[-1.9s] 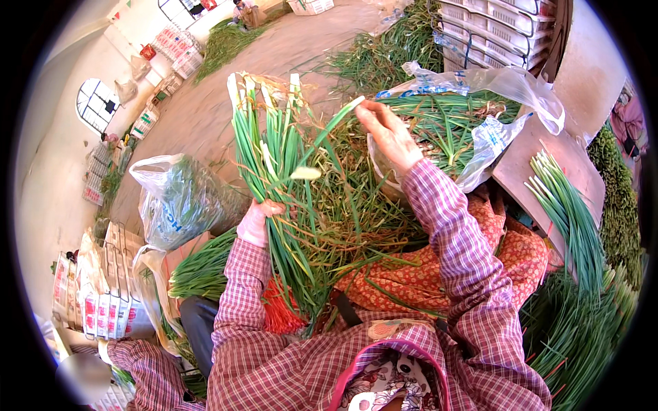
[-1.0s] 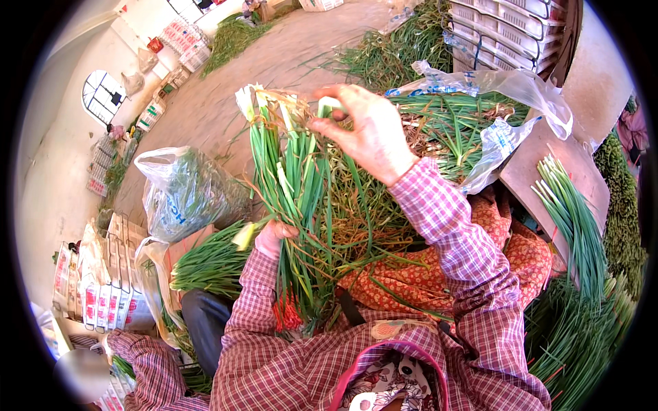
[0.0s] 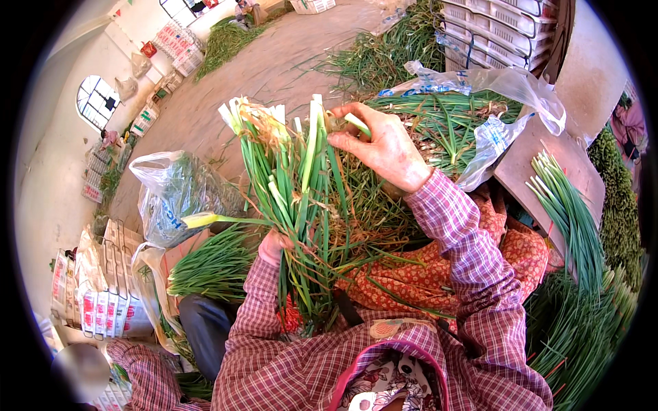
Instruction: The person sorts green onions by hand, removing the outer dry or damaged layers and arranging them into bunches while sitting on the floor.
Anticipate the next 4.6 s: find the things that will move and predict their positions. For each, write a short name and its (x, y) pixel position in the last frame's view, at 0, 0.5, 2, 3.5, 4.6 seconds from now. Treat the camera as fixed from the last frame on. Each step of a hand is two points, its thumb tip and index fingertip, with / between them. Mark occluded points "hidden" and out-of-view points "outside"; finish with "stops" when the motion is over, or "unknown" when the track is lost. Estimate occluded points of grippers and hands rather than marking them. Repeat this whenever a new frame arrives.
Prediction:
bunch of green onions with dry leaves: (292, 208) (291, 209) (285, 220) (285, 222) (300, 223)
bunch of peeled green onions: (362, 128) (356, 131) (471, 124) (477, 76) (373, 202)
left hand: (276, 234)/(302, 223) (292, 239)/(302, 221) (280, 249)/(299, 228) (262, 232)/(301, 226) (296, 253)/(323, 221)
right hand: (332, 139)/(342, 113) (344, 135)/(347, 120) (504, 55)/(488, 59) (575, 41)/(556, 31) (320, 166)/(324, 160)

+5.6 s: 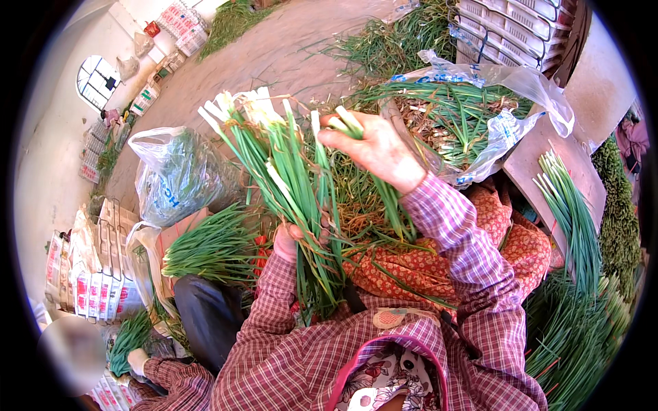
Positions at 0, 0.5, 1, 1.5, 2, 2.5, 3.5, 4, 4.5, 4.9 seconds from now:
bunch of green onions with dry leaves: (298, 200) (285, 204) (285, 203) (289, 206) (297, 201) (302, 203) (296, 191) (295, 190) (294, 191) (292, 185)
bunch of peeled green onions: (382, 180) (401, 143) (389, 168) (421, 115) (403, 160) (386, 174) (391, 152) (401, 139) (395, 146) (351, 206)
left hand: (291, 229)/(317, 205) (286, 231)/(311, 217) (286, 222)/(303, 207) (284, 224)/(311, 206) (298, 229)/(321, 207) (307, 232)/(328, 209) (313, 210)/(312, 190) (307, 205)/(304, 190) (316, 209)/(308, 190) (317, 205)/(308, 188)
right hand: (326, 139)/(333, 132) (383, 82)/(382, 89) (344, 115)/(350, 119) (486, 30)/(461, 30) (340, 109)/(352, 94) (326, 134)/(342, 123) (341, 122)/(359, 111) (374, 121)/(386, 111) (339, 135)/(348, 113) (319, 215)/(327, 204)

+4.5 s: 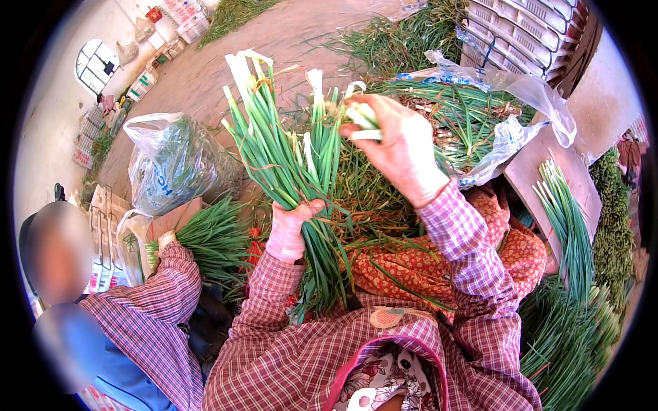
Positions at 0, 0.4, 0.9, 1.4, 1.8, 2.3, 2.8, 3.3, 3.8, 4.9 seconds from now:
bunch of green onions with dry leaves: (296, 183) (294, 177) (294, 179) (298, 181) (288, 182) (286, 186) (279, 192) (273, 195) stops
bunch of peeled green onions: (406, 144) (356, 202) (428, 151) (451, 141) (487, 146) (448, 123) (443, 144) (385, 166) (387, 164) (399, 157)
left hand: (318, 203)/(310, 182) (319, 198)/(311, 180) (317, 201)/(307, 181) (326, 208)/(309, 179) (311, 207)/(300, 185) (308, 210)/(298, 185) (288, 209)/(291, 190) (284, 218)/(299, 199) (285, 220)/(299, 198) (287, 221)/(301, 206)
right hand: (349, 128)/(360, 106) (322, 209)/(330, 199) (381, 111)/(396, 95) (366, 110)/(371, 101) (403, 95)/(415, 86) (396, 89)/(405, 72) (463, 49)/(451, 50) (325, 110)/(334, 102) (327, 120)/(333, 107) (353, 97)/(353, 85)

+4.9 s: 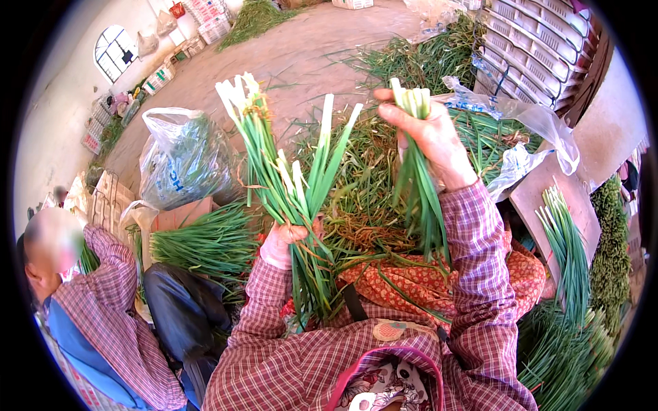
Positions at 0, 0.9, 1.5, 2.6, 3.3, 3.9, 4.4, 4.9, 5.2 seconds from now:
bunch of green onions with dry leaves: (291, 203) (305, 197) (298, 197) (286, 193) (308, 188) (308, 179) (314, 181) stops
bunch of peeled green onions: (419, 175) (427, 179) (453, 148) (440, 164) (391, 208) (393, 212) (407, 207) (396, 215) (404, 212)
left hand: (303, 227)/(316, 215) (322, 218)/(326, 189) (308, 211)/(321, 184) (298, 202)/(307, 182) (325, 202)/(337, 188) (329, 186)/(329, 178) (332, 191)/(330, 181) (336, 190)/(328, 183) (335, 194)/(327, 187)
right hand: (383, 114)/(381, 103) (386, 125)/(391, 119) (479, 72)/(474, 74) (468, 87)/(462, 86) (347, 164)/(356, 160) (348, 176)/(355, 167) (359, 185)/(370, 175) (352, 187)/(361, 179) (359, 189)/(367, 179)

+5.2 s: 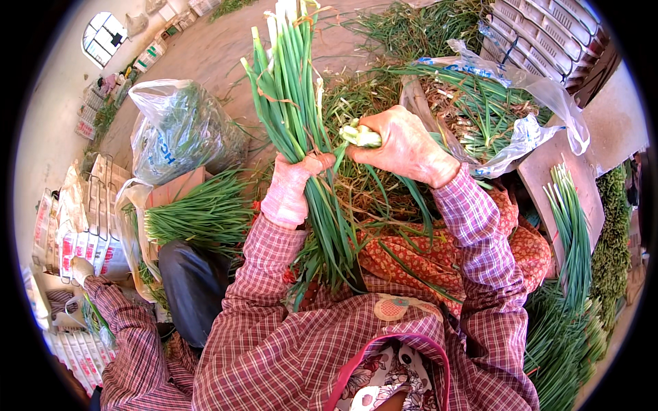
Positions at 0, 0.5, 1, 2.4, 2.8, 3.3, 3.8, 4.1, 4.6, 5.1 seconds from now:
bunch of green onions with dry leaves: (302, 146) (287, 154) (302, 143) (264, 147) (297, 143) (297, 148) (298, 143) (291, 148) (284, 156) (289, 160)
bunch of peeled green onions: (404, 177) (434, 146) (380, 180) (455, 144) (386, 172) (379, 175) (383, 176) (399, 163) (399, 170) (448, 147)
left hand: (328, 157)/(320, 150) (305, 165)/(304, 149) (323, 151)/(319, 141) (282, 154)/(285, 135) (320, 156)/(324, 138) (319, 159)/(323, 138) (317, 155)/(318, 147) (304, 162)/(306, 143) (299, 170)/(299, 152) (298, 174)/(299, 155)
right hand: (354, 151)/(363, 141) (401, 109)/(405, 97) (340, 138)/(353, 117) (478, 73)/(472, 71) (335, 128)/(340, 122) (338, 135)/(344, 128) (343, 139)/(347, 131) (352, 128)/(362, 114) (351, 125)/(364, 105) (381, 108)/(393, 94)

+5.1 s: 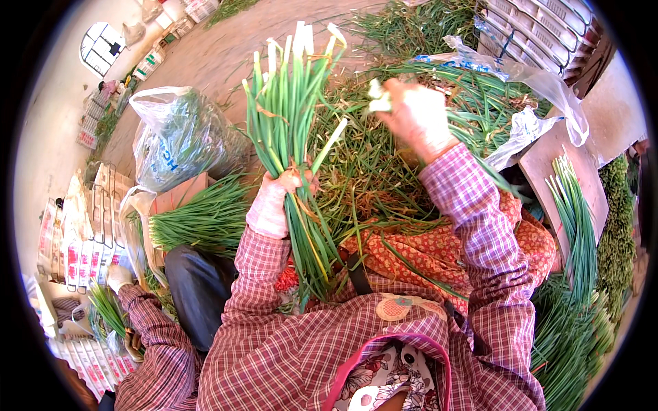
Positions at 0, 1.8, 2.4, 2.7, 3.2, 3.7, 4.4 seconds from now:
bunch of green onions with dry leaves: (289, 162) (274, 155) (291, 148) (293, 147) (309, 144) (302, 158) (300, 157)
bunch of peeled green onions: (447, 144) (395, 174) (388, 165) (383, 181) (388, 167) (430, 127) (419, 150)
left hand: (298, 176)/(300, 157) (277, 147)/(292, 147) (309, 143)/(320, 141) (307, 144)/(318, 139) (325, 157)/(330, 138) (330, 177)/(324, 158) (314, 163)/(317, 146)
right hand: (379, 108)/(391, 93) (347, 126)/(358, 112) (346, 114)/(351, 109) (332, 160)/(339, 151) (351, 112)/(354, 105) (398, 51)/(398, 49) (369, 95)/(371, 90)

